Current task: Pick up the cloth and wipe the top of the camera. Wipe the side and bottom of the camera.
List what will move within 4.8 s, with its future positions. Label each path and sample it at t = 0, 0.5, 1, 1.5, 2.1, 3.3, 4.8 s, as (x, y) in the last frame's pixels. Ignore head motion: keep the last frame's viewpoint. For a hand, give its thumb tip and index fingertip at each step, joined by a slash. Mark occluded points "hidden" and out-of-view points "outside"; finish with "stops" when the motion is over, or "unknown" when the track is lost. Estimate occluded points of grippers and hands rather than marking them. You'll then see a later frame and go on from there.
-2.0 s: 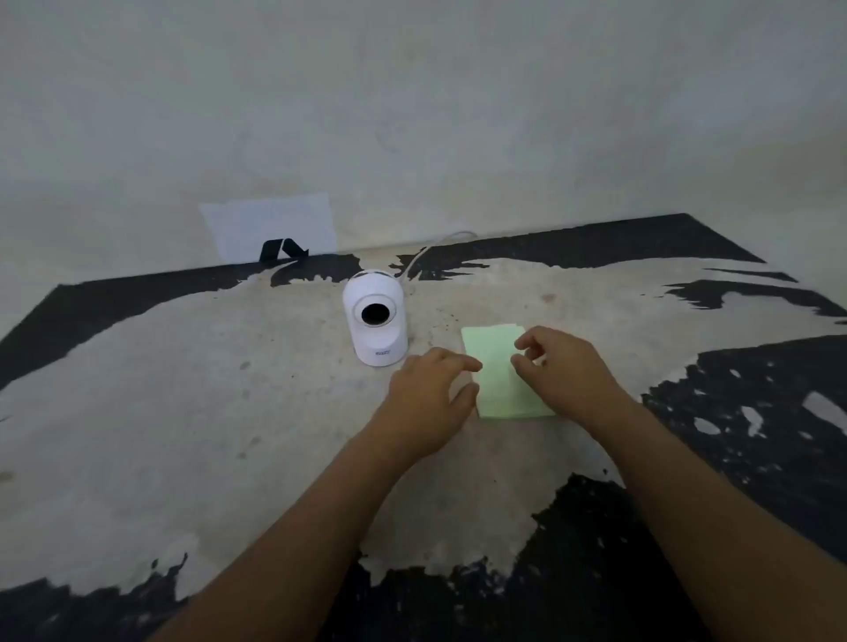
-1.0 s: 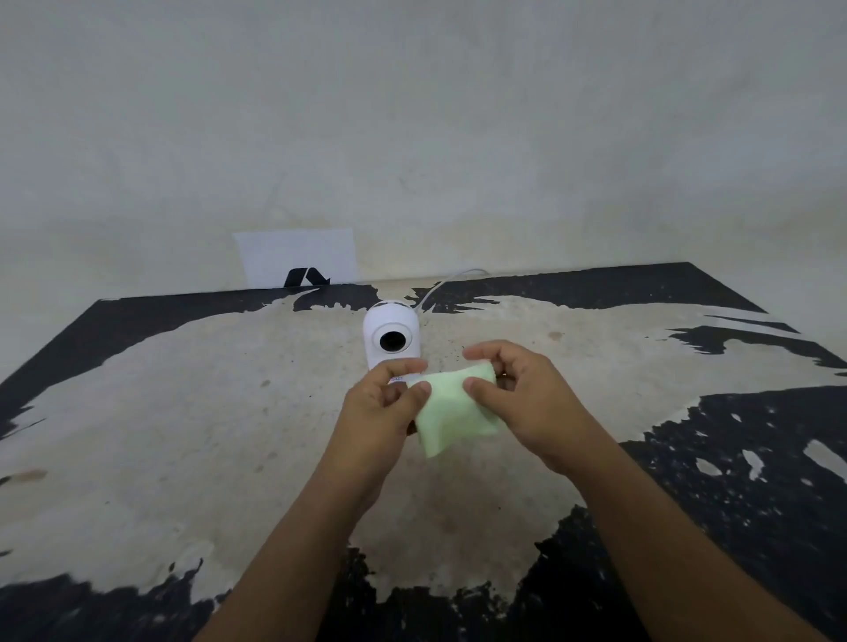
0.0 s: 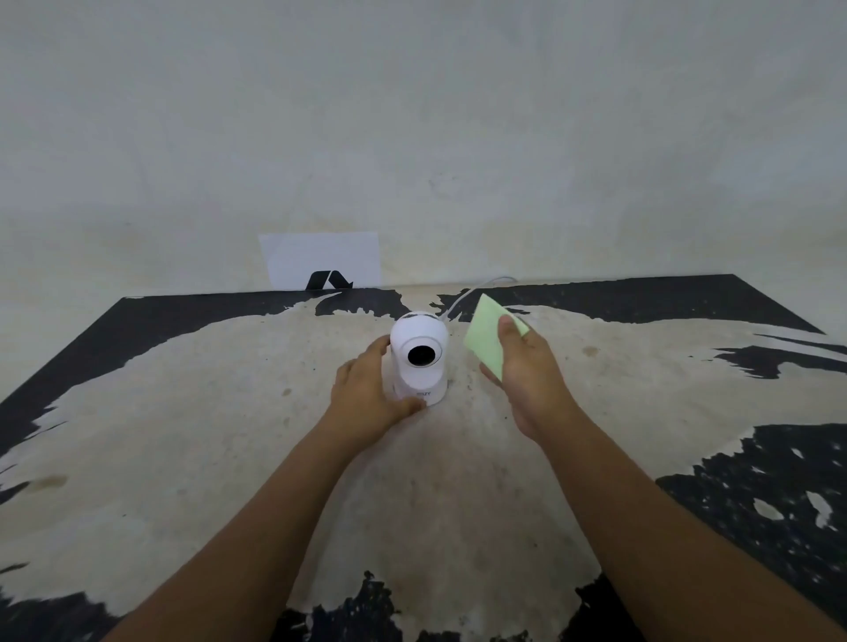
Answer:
light green cloth: (491, 334) (431, 318) (406, 325) (400, 327) (429, 318) (388, 336) (480, 363)
left hand: (424, 400)/(391, 338) (427, 390)/(394, 350) (421, 387)/(395, 352) (417, 386)/(402, 360) (409, 334)/(415, 304) (381, 327)/(415, 350) (376, 341)/(381, 336)
right hand: (503, 321)/(487, 318) (428, 321)/(427, 301) (387, 324)/(401, 303) (375, 334)/(398, 307) (460, 285)/(451, 280) (449, 316)/(432, 306) (481, 357)/(482, 360)

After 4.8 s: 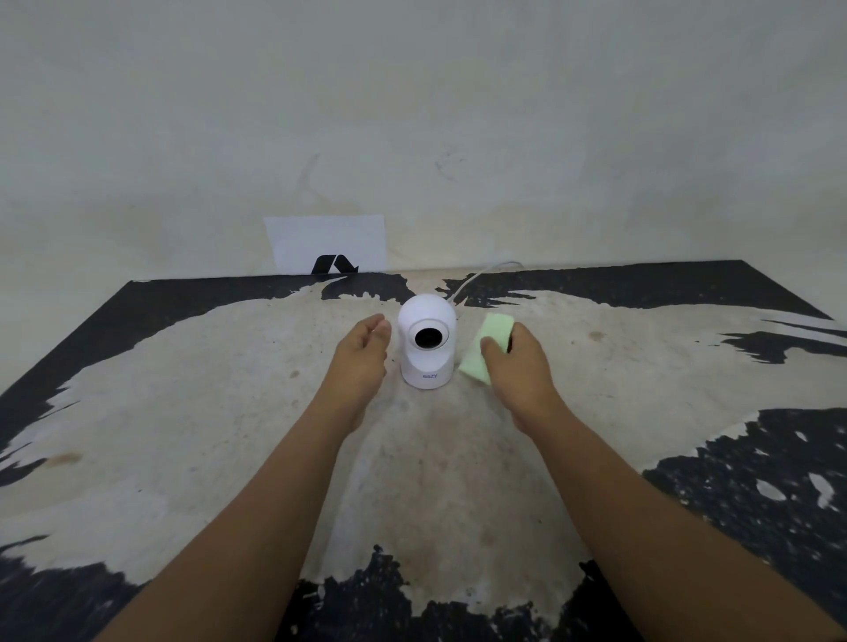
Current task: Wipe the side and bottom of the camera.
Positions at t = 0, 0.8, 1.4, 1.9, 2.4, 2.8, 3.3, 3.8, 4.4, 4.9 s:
light green cloth: (487, 347) (414, 302) (456, 316) (445, 372) (422, 374) (425, 367) (418, 366) (415, 366) (443, 362) (423, 379)
left hand: (384, 324)/(389, 320) (398, 330)/(418, 334) (393, 321)/(412, 326) (392, 324)/(407, 331) (426, 385)/(376, 323) (430, 370)/(403, 314) (418, 364)/(414, 328) (412, 373)/(418, 331) (438, 352)/(412, 322) (417, 371)/(408, 325)
right hand: (489, 341)/(490, 344) (393, 325)/(412, 290) (423, 329)/(447, 316) (449, 399)/(444, 375) (440, 373)/(426, 367) (440, 367)/(446, 353) (459, 352)/(448, 324) (460, 352)/(448, 324) (471, 336)/(446, 324) (450, 383)/(453, 325)

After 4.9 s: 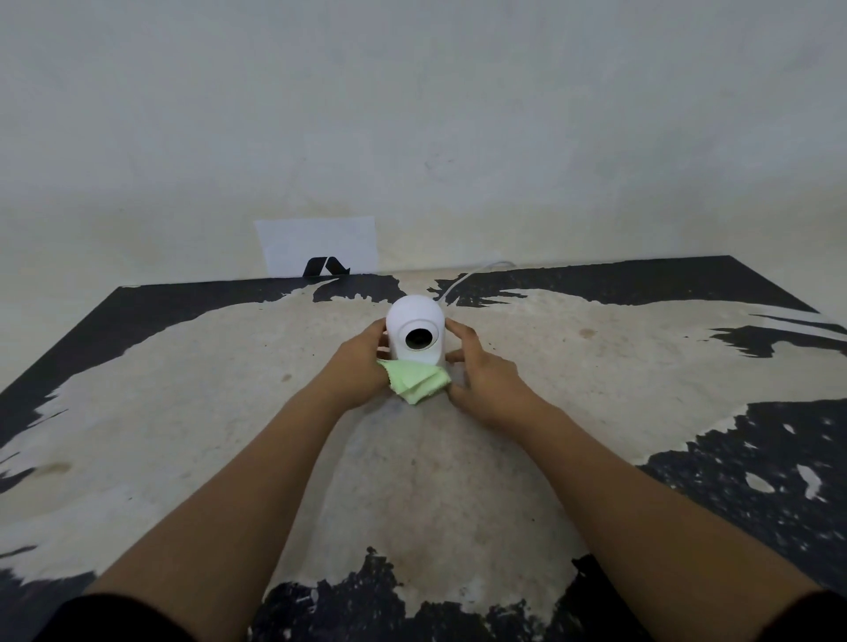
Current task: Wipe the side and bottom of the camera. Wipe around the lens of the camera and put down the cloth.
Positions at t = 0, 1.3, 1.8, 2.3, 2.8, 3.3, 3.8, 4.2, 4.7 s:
light green cloth: (416, 380) (438, 370) (424, 335) (428, 345) (414, 330) (421, 330) (401, 338) (431, 336) (415, 360)
left hand: (409, 372)/(399, 326) (423, 367)/(393, 327) (408, 335)/(400, 307) (416, 342)/(401, 308) (410, 329)/(401, 304) (384, 297)/(403, 313) (389, 312)/(400, 316) stops
right hand: (442, 383)/(444, 325) (430, 300)/(433, 342) (428, 304)/(423, 306) (430, 303)/(419, 306) (425, 337)/(428, 306) (422, 343)/(430, 306) (405, 349)/(430, 304) (434, 340)/(430, 307) (424, 350)/(431, 309)

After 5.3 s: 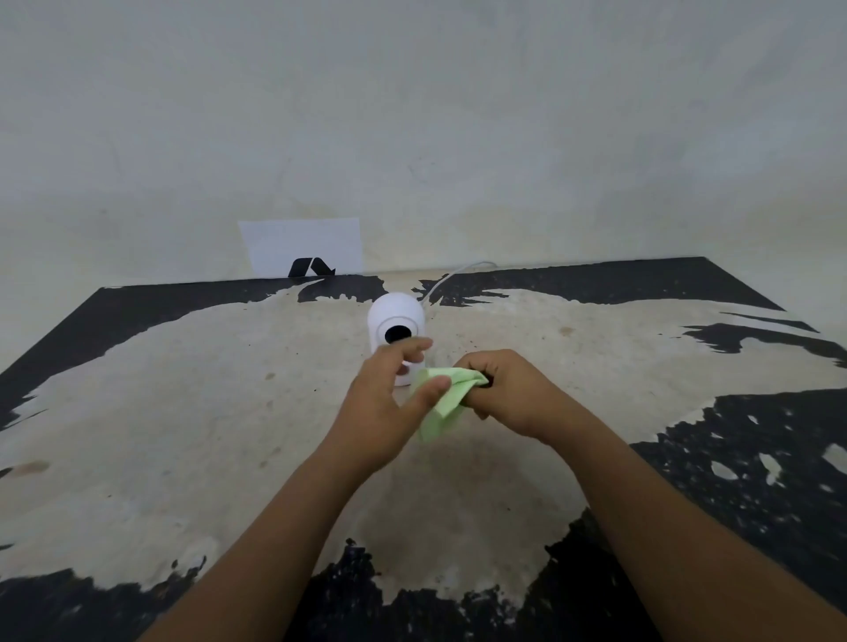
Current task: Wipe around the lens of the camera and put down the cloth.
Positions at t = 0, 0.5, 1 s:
light green cloth: (447, 396) (469, 395) (506, 410)
left hand: (441, 378)/(434, 347) (452, 369)/(458, 376) (471, 408)/(464, 384)
right hand: (459, 397)/(454, 400) (480, 378)/(476, 362) (521, 358)/(515, 350)

